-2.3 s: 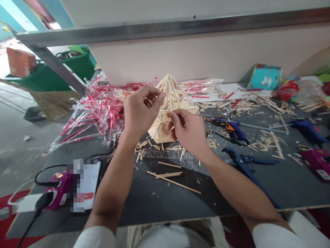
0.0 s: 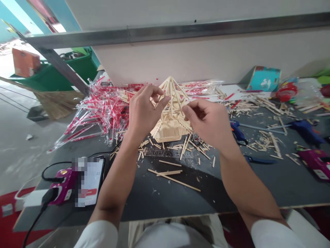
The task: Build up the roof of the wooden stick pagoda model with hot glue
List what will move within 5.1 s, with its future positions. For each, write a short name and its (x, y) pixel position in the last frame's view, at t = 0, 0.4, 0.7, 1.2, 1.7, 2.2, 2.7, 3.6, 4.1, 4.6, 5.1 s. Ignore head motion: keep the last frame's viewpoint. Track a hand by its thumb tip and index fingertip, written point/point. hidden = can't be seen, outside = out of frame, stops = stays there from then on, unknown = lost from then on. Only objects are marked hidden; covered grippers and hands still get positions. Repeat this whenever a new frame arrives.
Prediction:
blue hot glue gun with orange trigger: (236, 129) (236, 129) (236, 129) (236, 129) (236, 129) (236, 129) (236, 129) (236, 129) (249, 100) (254, 88) (230, 67)
left hand: (167, 99)/(163, 96) (175, 111)/(165, 90) (180, 124)/(168, 87) (181, 119)/(167, 87) (179, 117)/(167, 87) (179, 113)/(168, 87) (174, 109)/(166, 87) (179, 110)/(168, 86) (172, 110)/(166, 88) stops
right hand: (184, 107)/(185, 117) (190, 87)/(189, 89) (182, 106)/(180, 101) (178, 114)/(175, 107) (174, 113)/(173, 106) (177, 111)/(175, 105) (178, 125)/(182, 128) unknown

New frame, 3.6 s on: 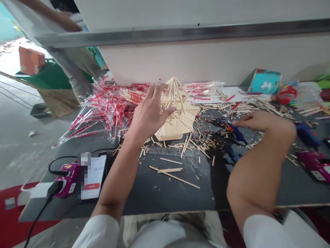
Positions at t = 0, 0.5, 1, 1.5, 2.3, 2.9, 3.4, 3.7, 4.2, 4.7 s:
blue hot glue gun with orange trigger: (231, 127) (246, 104) (254, 90) (231, 68) (217, 71) (216, 70) (222, 68) (230, 91) (236, 129) (236, 129)
left hand: (181, 108)/(171, 86) (174, 109)/(169, 87) (172, 109)/(168, 86) (173, 110)/(168, 87) (173, 110)/(169, 87) (174, 109)/(169, 87) (174, 109)/(169, 87) (172, 110)/(168, 88) (169, 108)/(165, 89) (169, 108)/(166, 89)

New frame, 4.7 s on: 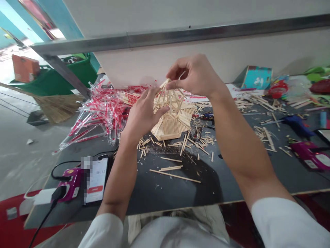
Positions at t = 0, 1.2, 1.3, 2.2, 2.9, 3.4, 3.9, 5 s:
left hand: (166, 109)/(162, 90) (173, 110)/(162, 89) (177, 112)/(162, 89) (176, 114)/(162, 88) (176, 114)/(163, 88) (176, 114)/(164, 87) (176, 114)/(163, 87) (166, 119)/(157, 94)
right hand: (164, 89)/(168, 81) (195, 86)/(194, 94) (190, 90)/(190, 95) (184, 97)/(183, 98) (184, 96)/(183, 98) (182, 96)/(185, 99) (184, 94)/(184, 99) (198, 89)/(194, 94)

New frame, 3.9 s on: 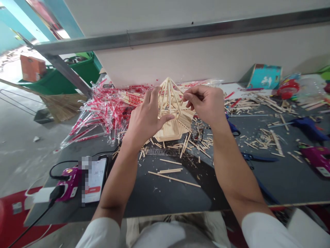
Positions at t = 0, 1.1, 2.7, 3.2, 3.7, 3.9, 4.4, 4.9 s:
left hand: (176, 115)/(163, 87) (165, 120)/(157, 94) (148, 126)/(144, 115) (148, 127)/(144, 116) (148, 129)/(144, 119) (148, 129)/(144, 119) (147, 129)/(144, 119) (152, 129)/(149, 119)
right hand: (185, 94)/(184, 99) (200, 89)/(195, 94) (212, 86)/(222, 85) unknown

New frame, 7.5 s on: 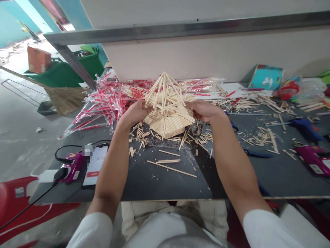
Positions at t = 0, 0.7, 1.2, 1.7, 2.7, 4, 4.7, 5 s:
right hand: (181, 103)/(184, 109) (183, 89)/(186, 73) (170, 98)/(181, 67) (168, 101)/(175, 71) (169, 100)/(172, 72) (195, 97)/(195, 98) (191, 102)/(194, 102) (192, 102)/(194, 104)

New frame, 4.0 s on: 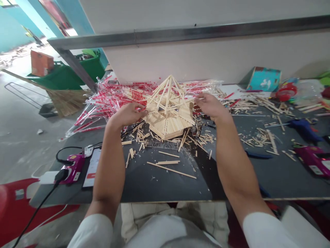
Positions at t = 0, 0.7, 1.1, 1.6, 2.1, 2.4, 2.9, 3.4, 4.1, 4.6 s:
left hand: (149, 114)/(146, 112) (148, 109)/(147, 106) (147, 108)/(144, 106) (140, 106)/(141, 106) (142, 112)/(146, 107) (141, 114)/(145, 106) (140, 112)/(144, 107) (140, 111)/(142, 109) (138, 107)/(138, 106) unknown
right hand: (194, 99)/(194, 99) (189, 103)/(192, 104) (190, 104)/(193, 106) (197, 104)/(198, 104) (230, 104)/(230, 104) (223, 106)/(223, 104) (217, 109)/(219, 108) (217, 111)/(218, 110) stops

